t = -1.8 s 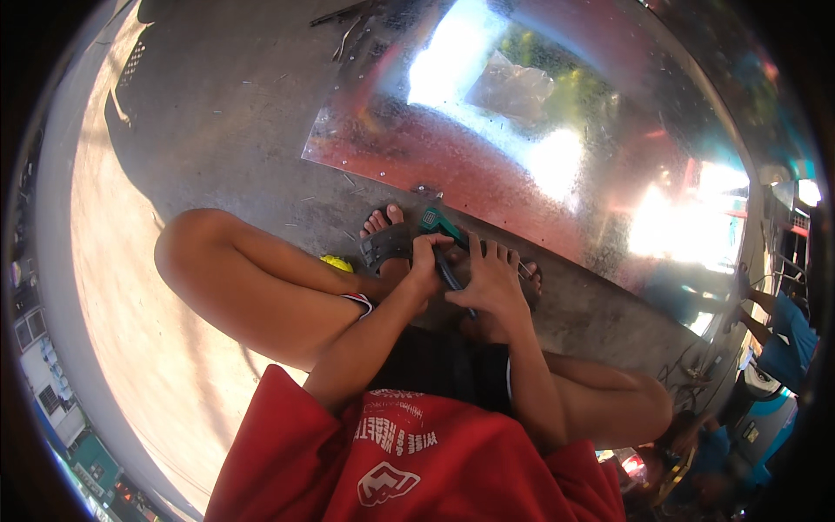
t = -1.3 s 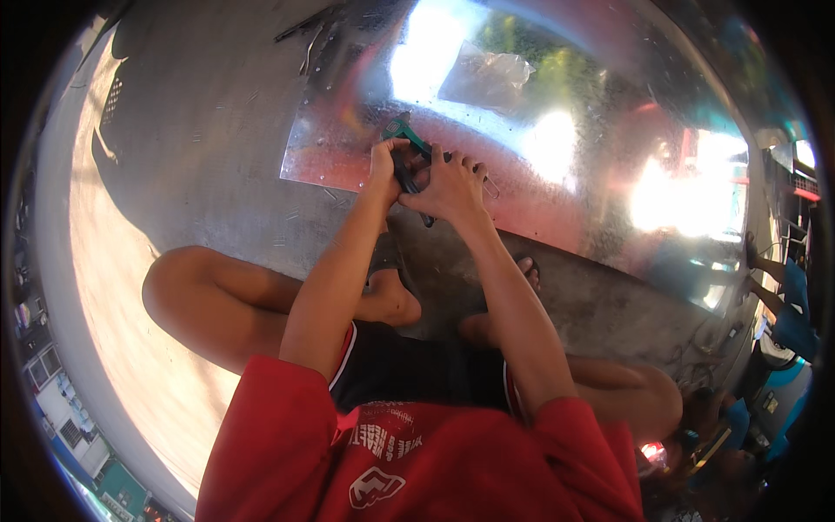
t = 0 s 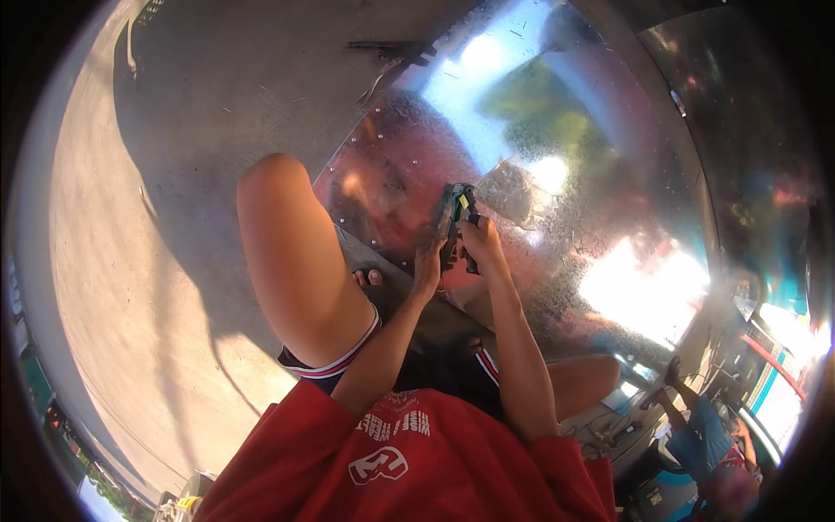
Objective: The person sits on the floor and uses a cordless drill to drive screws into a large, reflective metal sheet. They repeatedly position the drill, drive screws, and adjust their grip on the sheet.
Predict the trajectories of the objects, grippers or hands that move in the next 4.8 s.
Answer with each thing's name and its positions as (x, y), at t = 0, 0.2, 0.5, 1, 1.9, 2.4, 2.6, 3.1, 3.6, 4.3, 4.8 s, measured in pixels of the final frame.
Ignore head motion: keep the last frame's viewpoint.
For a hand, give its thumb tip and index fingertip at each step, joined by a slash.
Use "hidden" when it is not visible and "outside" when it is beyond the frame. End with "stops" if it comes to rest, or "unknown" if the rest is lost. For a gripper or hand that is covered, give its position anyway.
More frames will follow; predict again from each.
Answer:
left hand: (435, 239)/(446, 238) (446, 239)/(461, 239) (441, 238)/(463, 234) (444, 239)/(464, 240) (435, 241)/(462, 245) (439, 239)/(464, 247) (421, 242)/(448, 237) (430, 236)/(455, 237) (420, 239)/(437, 234) (429, 240)/(455, 245) (436, 243)/(459, 239)
right hand: (461, 223)/(461, 232) (448, 220)/(458, 235) (442, 229)/(455, 235) (446, 230)/(455, 248) (450, 231)/(456, 244) (454, 223)/(467, 240) (434, 235)/(444, 243) (445, 224)/(451, 237) (445, 216)/(454, 228) (445, 213)/(456, 231) (445, 229)/(452, 239)

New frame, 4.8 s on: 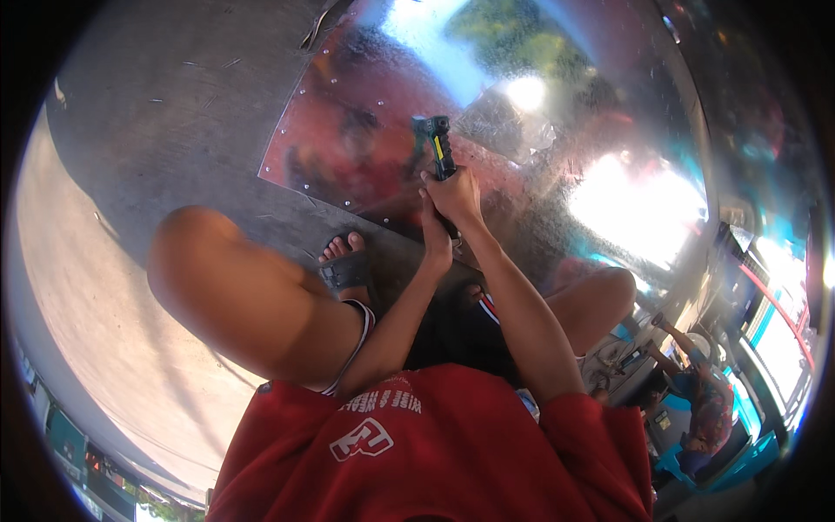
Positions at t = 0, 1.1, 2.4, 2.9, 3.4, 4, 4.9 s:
green and black hand rivet gun: (445, 167) (474, 167) (479, 162) (463, 167) (468, 159) (466, 164) (443, 171)
left hand: (419, 192)/(444, 181) (457, 190)/(480, 205) (469, 191)/(492, 208) (437, 197)/(463, 199) (444, 185)/(479, 204) (444, 189)/(468, 186) (412, 196)/(436, 181)
right hand: (427, 174)/(437, 184) (451, 172)/(464, 180) (450, 163)/(463, 172) (445, 165)/(461, 174) (449, 159)/(470, 175) (440, 164)/(459, 182) (424, 173)/(444, 182)

